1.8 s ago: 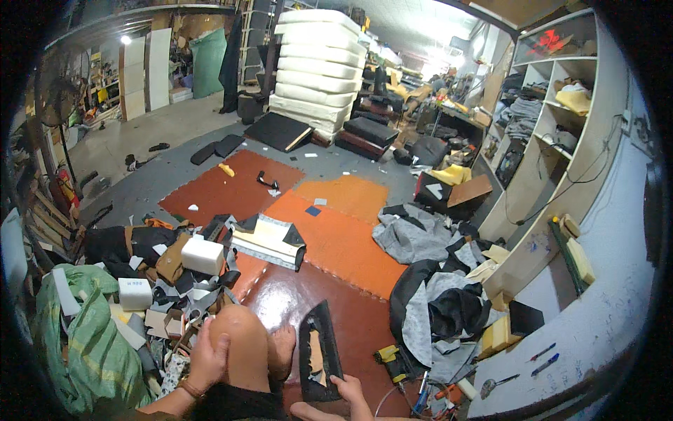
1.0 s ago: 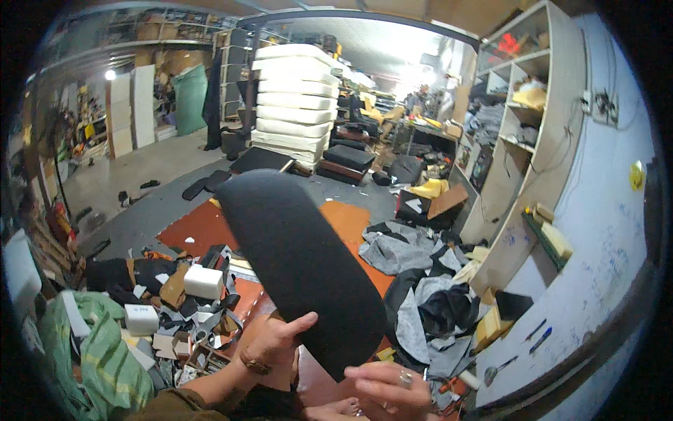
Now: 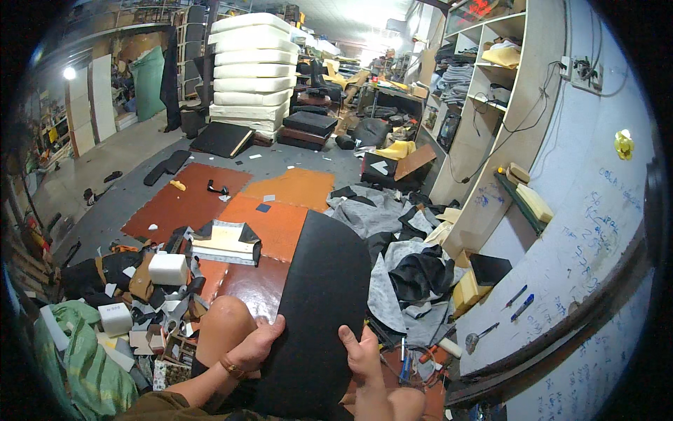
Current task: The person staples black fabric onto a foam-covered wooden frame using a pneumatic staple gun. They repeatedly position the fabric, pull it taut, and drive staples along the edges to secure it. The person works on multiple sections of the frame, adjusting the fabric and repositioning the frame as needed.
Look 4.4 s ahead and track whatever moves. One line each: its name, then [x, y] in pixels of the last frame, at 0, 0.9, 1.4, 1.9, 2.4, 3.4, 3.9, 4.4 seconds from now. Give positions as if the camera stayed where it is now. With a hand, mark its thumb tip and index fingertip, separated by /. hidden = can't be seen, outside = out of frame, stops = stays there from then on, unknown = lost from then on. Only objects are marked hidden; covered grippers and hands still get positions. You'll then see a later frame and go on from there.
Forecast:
black upholstered panel: [321, 310] [269, 164] [213, 167] [213, 167] [213, 167] [213, 167] [213, 167] hidden
foam-padded wooden board with black fabric: [226, 242] [226, 242] [226, 242] [226, 242] [254, 251] [255, 306] [258, 291] [262, 294]
left hand: [285, 320]/[295, 327] [248, 189]/[255, 192] [264, 298]/[266, 304] [271, 282]/[265, 278] [292, 304]/[290, 306] [212, 320]/[209, 317] [298, 323]/[295, 329] [306, 325]/[295, 327]
right hand: [342, 328]/[342, 315] [364, 364]/[363, 367] [354, 379]/[360, 378] [337, 399]/[354, 385] [344, 407]/[362, 393] [304, 345]/[309, 346] [315, 343]/[325, 338] [353, 341]/[364, 332]

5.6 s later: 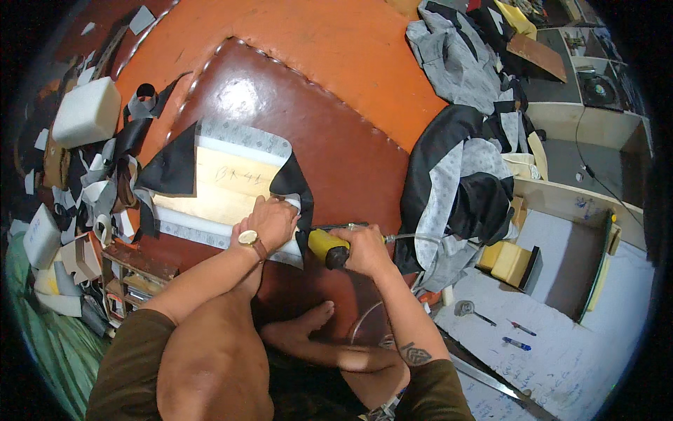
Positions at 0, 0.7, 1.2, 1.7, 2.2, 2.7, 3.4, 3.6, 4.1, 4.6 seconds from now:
foam-padded wooden board with black fabric: [226, 189] [226, 193] [224, 190] [221, 189] [223, 192] [230, 189] [290, 225] [297, 230] stops
yellow pneumatic staple gun: [334, 246] [326, 240] [335, 235] [329, 227] [327, 218] [367, 215] [370, 226] [370, 226] [363, 217] [382, 236]
left hand: [298, 219]/[289, 221] [311, 204]/[293, 212] [295, 210]/[284, 216] [300, 200]/[286, 211] [290, 205]/[279, 211] [157, 193]/[159, 193] [257, 169]/[252, 146] [278, 156]/[290, 134] [300, 173]/[295, 169] [296, 180]/[294, 179]
right hand: [339, 255]/[333, 234] [337, 249]/[334, 233] [343, 245]/[335, 223] [339, 238]/[335, 219] [340, 229]/[333, 211] [357, 222]/[369, 200] [313, 285]/[322, 292] [316, 278]/[328, 280] [359, 239]/[378, 213] [371, 249]/[391, 238]

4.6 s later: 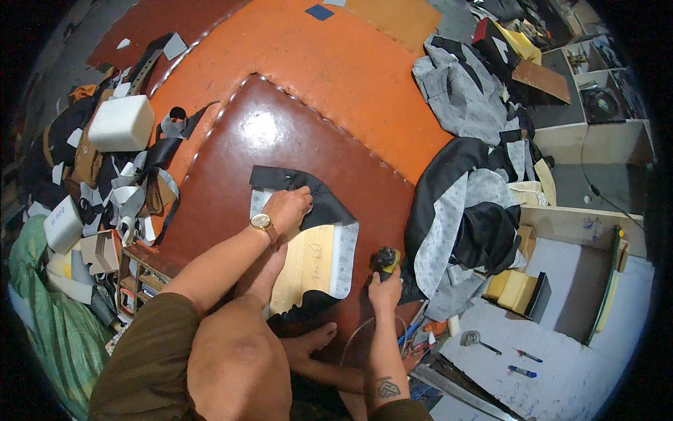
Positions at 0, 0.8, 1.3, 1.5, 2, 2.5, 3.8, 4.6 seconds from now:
foam-padded wooden board with black fabric: [306, 247] [296, 245] [294, 249] [295, 246] [296, 240] [296, 239] [298, 249] [290, 253]
yellow pneumatic staple gun: [386, 263] [387, 277] [387, 269] [381, 272] [343, 277] [333, 270] [376, 262] [376, 262]
left hand: [307, 207]/[305, 205] [337, 262]/[311, 261] [321, 259]/[304, 257] [319, 257]/[303, 252] [312, 254]/[304, 246] [311, 252]/[305, 244] [286, 196]/[293, 172] [296, 198]/[302, 193]
right hand: [375, 275]/[395, 266] [318, 277]/[322, 280] [376, 283]/[401, 270] [370, 283]/[393, 270] [356, 285]/[347, 267] [348, 279]/[344, 263] [318, 250]/[337, 228] [288, 227]/[302, 202]

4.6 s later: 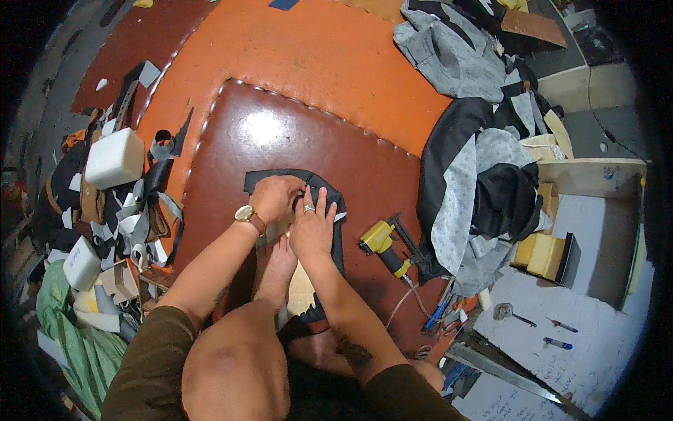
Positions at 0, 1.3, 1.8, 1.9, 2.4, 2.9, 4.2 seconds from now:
yellow pneumatic staple gun: [388, 246] [325, 204] [328, 208] [335, 215] [330, 218] [328, 216] [326, 207]
left hand: [295, 194]/[301, 187] [299, 234]/[308, 209] [296, 224]/[300, 207] [288, 210]/[288, 190] [294, 193]/[296, 186] [292, 217]/[297, 195] [292, 234]/[297, 205]
right hand: [294, 225]/[303, 197] [316, 213]/[320, 215] [321, 218]/[327, 216] [326, 223]/[332, 224] [321, 226]/[329, 226] [319, 225]/[326, 223] [320, 217]/[331, 213]

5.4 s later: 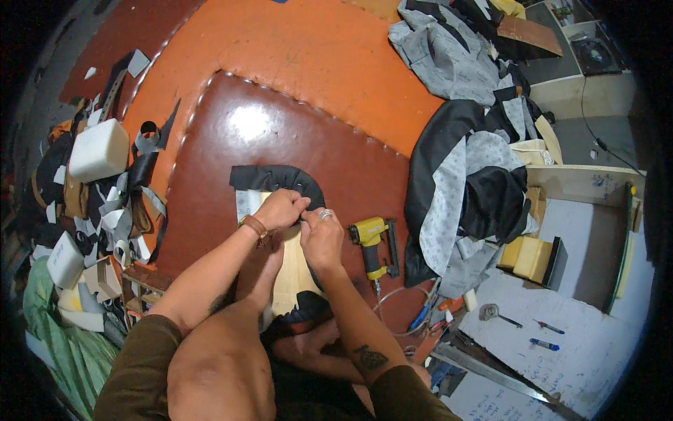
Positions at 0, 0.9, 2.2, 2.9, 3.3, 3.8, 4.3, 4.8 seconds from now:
yellow pneumatic staple gun: [373, 244] [369, 233] [368, 238] [339, 227] [329, 222] [335, 217] [355, 257] [331, 249]
left hand: [310, 200]/[297, 212] [300, 203]/[288, 207] [328, 209]/[310, 228] [304, 213]/[297, 220] [302, 211]/[296, 221] [304, 215]/[295, 228] [317, 230]/[303, 241] [307, 232]/[292, 228]
right hand: [305, 222]/[304, 214] [365, 247]/[372, 228] [386, 252]/[370, 224] [360, 235]/[344, 214] [351, 234]/[342, 215] [351, 230]/[343, 208] [374, 264]/[362, 242] [351, 259]/[344, 240]

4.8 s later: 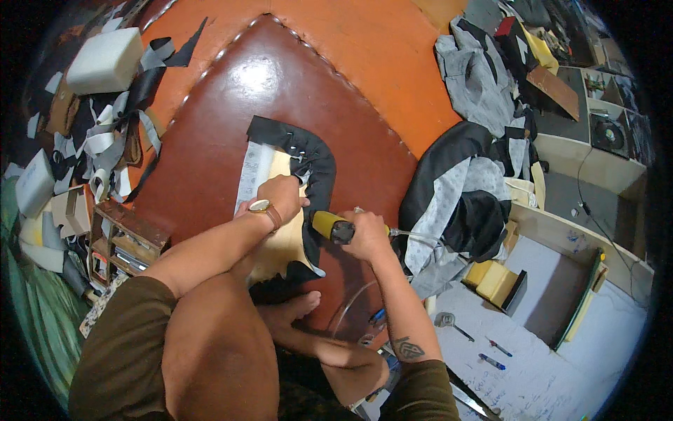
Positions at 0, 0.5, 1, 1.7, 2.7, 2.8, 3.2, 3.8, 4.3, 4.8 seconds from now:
foam-padded wooden board with black fabric: [286, 204] [286, 202] [286, 208] [270, 158] [263, 158] [262, 156] [261, 146] [267, 150] stops
yellow pneumatic staple gun: [336, 226] [336, 213] [386, 221] [388, 227] [388, 227] [388, 227] [388, 227] [375, 218] [327, 237] [320, 237]
left hand: [306, 202]/[291, 195] [304, 201]/[291, 194] [293, 182]/[285, 184] [265, 133]/[259, 135] [299, 220]/[285, 213] [296, 220]/[283, 213] [293, 208]/[281, 201] [283, 204]/[279, 202] [285, 207]/[281, 201] [291, 205]/[287, 191]
right hand: [345, 240]/[342, 220] [345, 227]/[347, 210] [368, 255]/[381, 246] [308, 221]/[319, 213] [301, 231]/[311, 216] [300, 232]/[310, 216] [299, 229]/[303, 211] [366, 238]/[392, 216] [337, 249]/[336, 229] [323, 246]/[325, 233]

